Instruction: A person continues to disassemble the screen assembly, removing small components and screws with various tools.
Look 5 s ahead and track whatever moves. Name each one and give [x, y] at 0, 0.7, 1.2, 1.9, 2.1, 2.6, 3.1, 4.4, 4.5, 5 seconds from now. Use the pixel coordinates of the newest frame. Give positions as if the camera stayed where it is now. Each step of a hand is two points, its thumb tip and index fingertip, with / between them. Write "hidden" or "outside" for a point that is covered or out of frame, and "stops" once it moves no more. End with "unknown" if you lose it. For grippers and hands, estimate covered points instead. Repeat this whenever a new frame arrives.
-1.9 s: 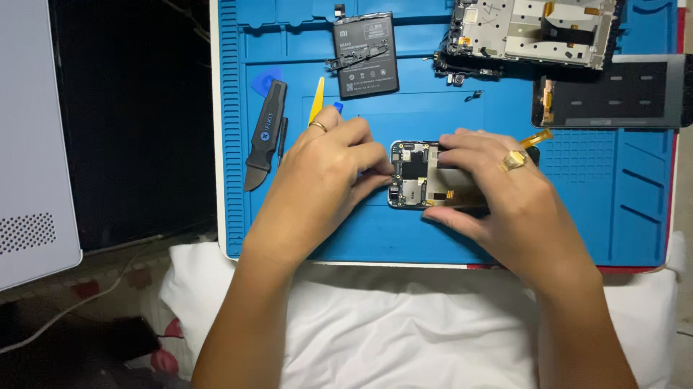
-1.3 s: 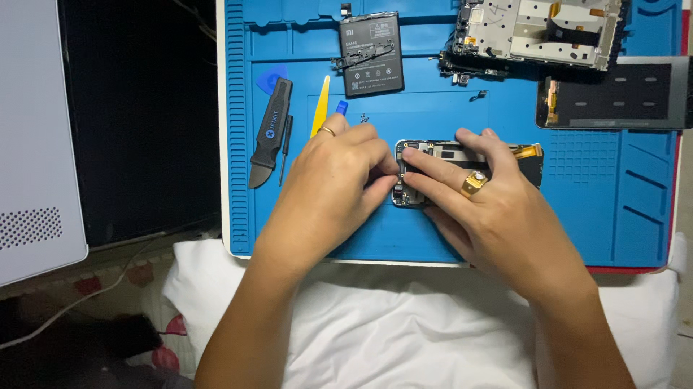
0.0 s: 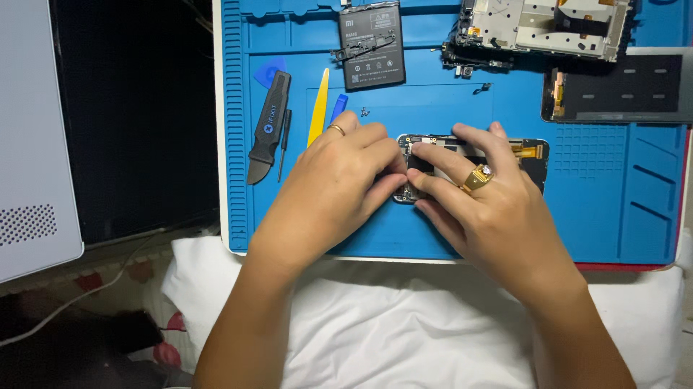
left hand: [405, 179]/[388, 181] [405, 185]/[386, 189] [396, 177]/[386, 179] [363, 139]/[354, 140] [350, 135]/[343, 140] [353, 132]/[348, 135] [336, 119]/[337, 112] [239, 66]/[206, 40] [235, 64]/[207, 41] [243, 77]/[212, 52]
right hand: [418, 200]/[419, 187] [417, 200]/[416, 184] [419, 199]/[412, 183] [421, 203]/[402, 190] [423, 193]/[401, 187] [424, 201]/[402, 195] stops

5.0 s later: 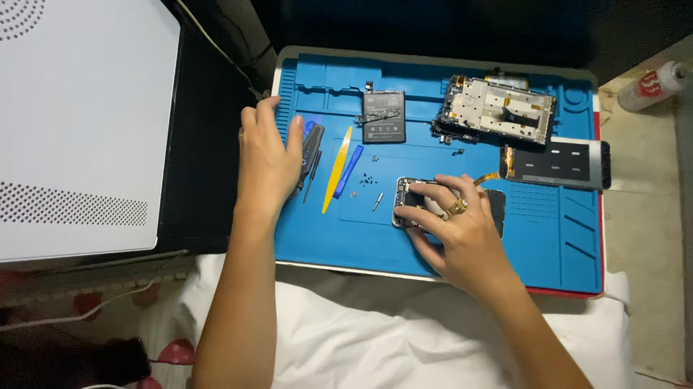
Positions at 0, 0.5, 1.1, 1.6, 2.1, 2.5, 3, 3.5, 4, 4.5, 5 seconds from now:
black flat monitor: [444, 26] [444, 26] [444, 26] [444, 26] [444, 26] [444, 26] [444, 26] [484, 1] [469, 3] [487, 6] [464, 26]
left hand: [296, 122]/[275, 104] [306, 130]/[286, 111] [321, 139]/[335, 133] [322, 137]/[339, 131] [289, 139]/[278, 117] [271, 149]/[270, 128] [297, 58]/[300, 11] [322, 1]/outside outside [325, 4]/outside [230, 294]/[241, 295]
right hand: [410, 233]/[400, 219] [410, 234]/[400, 216] [397, 227]/[402, 211] [396, 234]/[400, 217] [400, 237]/[398, 219] [402, 238]/[399, 217] [577, 146]/[612, 115] [620, 94]/[636, 96] [622, 72]/[650, 62] [642, 88]/[677, 81] [617, 373]/[620, 367]

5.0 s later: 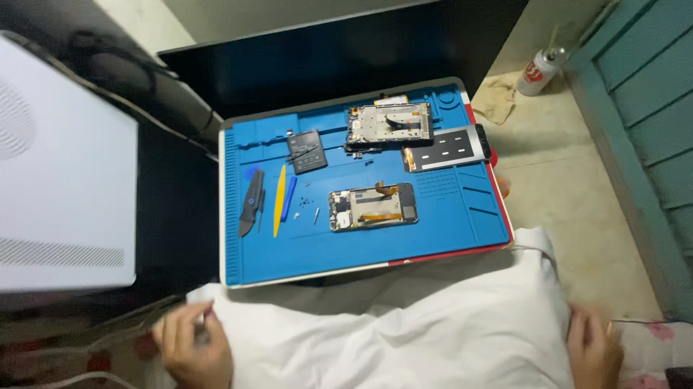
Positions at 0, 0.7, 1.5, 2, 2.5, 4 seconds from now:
left hand: [203, 312]/[212, 310] [220, 254]/[221, 238] [199, 295]/[201, 276] [355, 292]/[361, 268] [394, 279]/[388, 256] [399, 252]/[388, 246]
right hand: [576, 312]/[579, 306] [489, 228]/[494, 204] [569, 343]/[567, 328] [560, 359]/[564, 343] [559, 347]/[560, 335] [572, 370]/[570, 347]

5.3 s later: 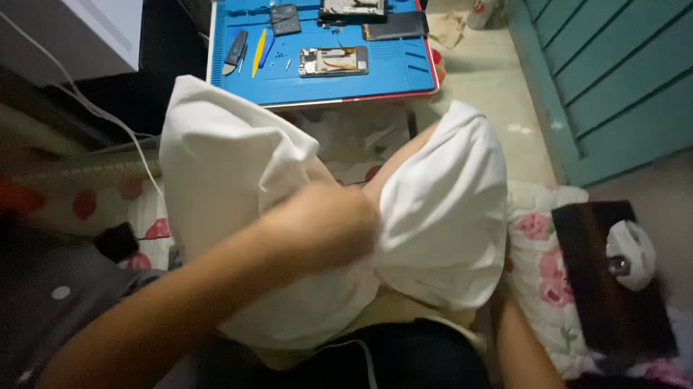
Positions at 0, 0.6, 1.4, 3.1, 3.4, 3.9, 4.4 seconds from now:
small folding table with blue repair mat: [323, 41] [323, 41] [331, 59] stops
white cloth: [346, 243] [346, 217] [346, 200] [347, 202] [348, 204] [357, 221] [361, 232]
left hand: [321, 243]/[343, 230] [215, 137]/[212, 140] [217, 102]/[223, 109] [258, 122]/[247, 128] [276, 151]/[262, 155] [323, 184]/[315, 184] [329, 202]/[321, 196]
right hand: [528, 264]/[534, 264] [444, 142]/[447, 137] [437, 85]/[439, 91] [417, 141]/[423, 139] [404, 139]/[417, 143] [381, 167]/[399, 162] [373, 177]/[398, 171]

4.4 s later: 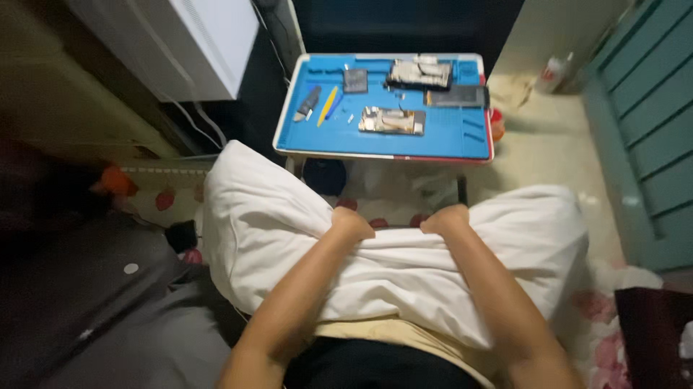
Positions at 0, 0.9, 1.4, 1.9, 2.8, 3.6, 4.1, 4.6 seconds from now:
small folding table with blue repair mat: [388, 103] [390, 110] [394, 127] [388, 100] stops
white cloth: [392, 279] [384, 222] stops
left hand: [365, 243]/[359, 235] [285, 95]/[287, 89] [285, 110]/[289, 107] [337, 80]/[344, 74] [369, 122]/[369, 98] [359, 95]/[360, 94] [362, 99]/[361, 98] [362, 101]/[362, 99]
right hand: [412, 225]/[439, 223] [463, 172]/[467, 174] [488, 204]/[492, 190] [413, 99]/[405, 88] [381, 136]/[380, 106] stops

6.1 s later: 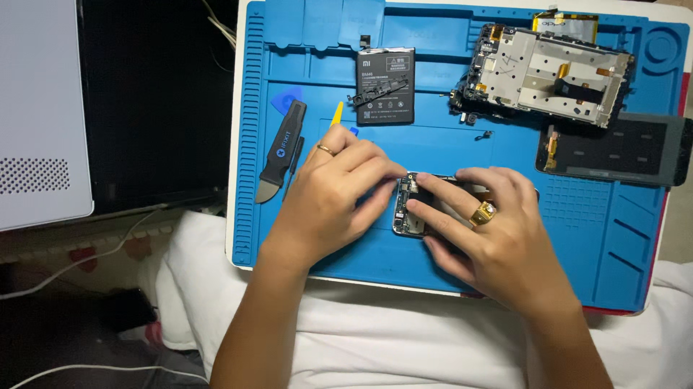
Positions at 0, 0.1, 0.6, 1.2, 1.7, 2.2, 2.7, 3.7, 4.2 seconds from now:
narrow black plastic phone cover piece: [379, 93] [379, 93] [379, 93] [380, 97] [381, 89] [460, 253] [458, 248] [442, 284] [404, 209]
left hand: [393, 181]/[399, 178] [390, 175]/[398, 172] [297, 144]/[306, 135] [347, 126]/[350, 103] [354, 115]/[349, 110] [449, 252]/[445, 259] [450, 258]/[455, 250] [442, 330]/[446, 256] [398, 248]/[397, 186]
right hand: [427, 233]/[412, 208] [428, 233]/[412, 209] [425, 236]/[414, 209] [426, 236]/[413, 212] [424, 250]/[427, 221] [468, 257]/[454, 260] [459, 254]/[461, 259] [431, 284]/[449, 307] [428, 249]/[428, 226]

